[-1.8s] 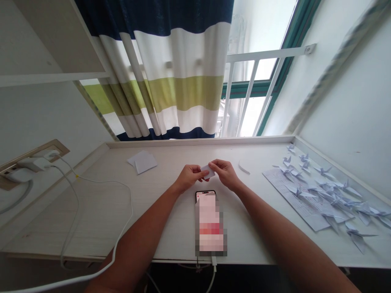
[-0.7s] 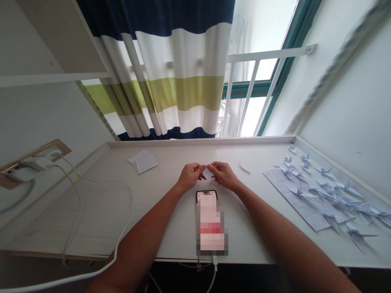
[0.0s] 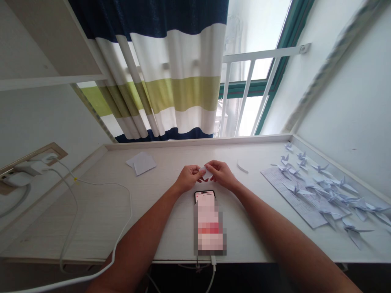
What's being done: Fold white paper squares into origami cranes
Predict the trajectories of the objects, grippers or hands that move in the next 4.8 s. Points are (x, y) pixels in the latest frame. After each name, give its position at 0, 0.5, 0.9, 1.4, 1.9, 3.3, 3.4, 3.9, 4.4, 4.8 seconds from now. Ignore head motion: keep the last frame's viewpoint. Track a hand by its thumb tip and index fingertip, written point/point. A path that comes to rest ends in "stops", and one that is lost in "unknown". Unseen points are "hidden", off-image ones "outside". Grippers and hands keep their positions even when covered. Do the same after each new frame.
small folded white origami paper: (206, 173) (205, 167) (206, 166) (205, 168) (205, 166) (207, 170) (206, 170) (206, 170) (203, 166) (200, 164)
left hand: (208, 170)/(205, 175) (204, 167)/(203, 168) (200, 164)/(202, 163) (202, 164)/(200, 161) (201, 166)/(203, 166) (207, 168)/(206, 170) (207, 168)/(206, 171) (209, 170)/(206, 174) (207, 167)/(202, 174) (202, 165)/(204, 167)
right hand: (205, 165)/(205, 169) (206, 164)/(205, 164) (208, 162)/(206, 159) (208, 163)/(205, 162) (208, 164)/(209, 164) (206, 165)/(208, 164) (206, 163)/(207, 165) (205, 164)/(207, 170) (206, 162)/(206, 166) (206, 169)/(201, 165)

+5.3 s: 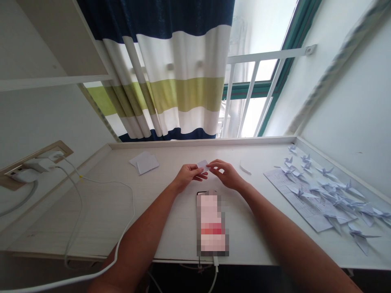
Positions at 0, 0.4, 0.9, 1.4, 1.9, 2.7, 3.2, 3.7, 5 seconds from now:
small folded white origami paper: (203, 165) (206, 169) (207, 170) (206, 166) (206, 167) (206, 168) (207, 168) (209, 169) (209, 173)
left hand: (205, 167)/(206, 169) (209, 172)/(210, 174) (211, 174)/(212, 174) (210, 171)/(211, 170) (211, 172)/(211, 171) (211, 175)/(212, 171) (210, 173)/(207, 177) (210, 170)/(211, 172) (208, 170)/(210, 173)
right hand: (209, 169)/(205, 168) (210, 166)/(210, 169) (209, 167)/(209, 170) (212, 161)/(211, 160) (209, 166)/(208, 169) (208, 167)/(208, 170) (208, 168)/(205, 162) (209, 166)/(206, 162) (210, 169)/(207, 171)

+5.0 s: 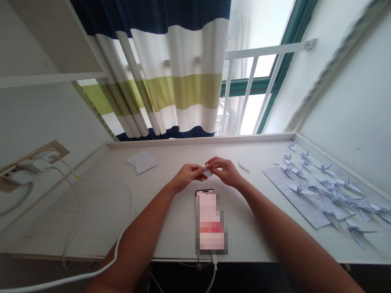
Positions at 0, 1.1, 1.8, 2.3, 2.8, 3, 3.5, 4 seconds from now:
small folded white origami paper: (208, 171) (208, 171) (206, 165) (206, 164) (207, 164) (206, 164) stops
left hand: (206, 168)/(208, 171) (209, 173)/(209, 174) (207, 165)/(207, 166) (209, 166)/(205, 161) (207, 165)/(206, 163) (205, 164)/(204, 163) (203, 162)/(197, 159) (203, 162)/(201, 162)
right hand: (209, 167)/(206, 169) (207, 167)/(207, 166) (210, 159)/(208, 159) (208, 163)/(205, 156) (209, 162)/(208, 155) (207, 162)/(208, 157) (203, 165)/(203, 161) (205, 164)/(206, 157)

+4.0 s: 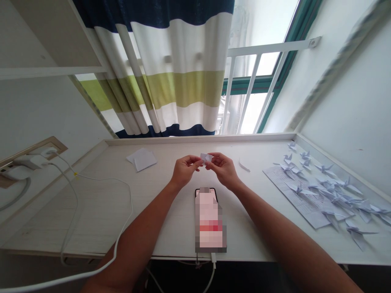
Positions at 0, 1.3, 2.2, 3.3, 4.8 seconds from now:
small folded white origami paper: (206, 160) (201, 160) (206, 163) (205, 168) (205, 164)
left hand: (203, 161)/(202, 160) (204, 160)/(205, 163) (208, 165)/(209, 167) (211, 174)/(210, 175) (208, 164)/(210, 169)
right hand: (206, 163)/(207, 156) (206, 161)/(204, 158) (207, 161)/(209, 162) (205, 165)/(205, 167) (206, 164)/(205, 165)

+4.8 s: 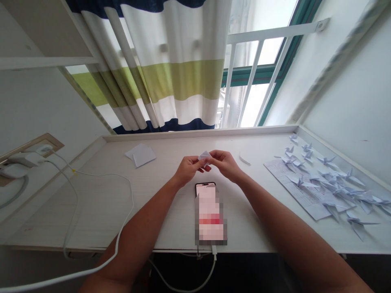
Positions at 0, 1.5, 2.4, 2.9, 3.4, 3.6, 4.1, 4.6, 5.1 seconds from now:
right hand: (206, 158)/(205, 159) (206, 154)/(206, 159) (208, 155)/(208, 154) (209, 156)/(206, 156) (210, 154)/(207, 150) (209, 156)/(205, 157) (209, 154)/(208, 152) (209, 154)/(206, 152) (208, 155)/(206, 147)

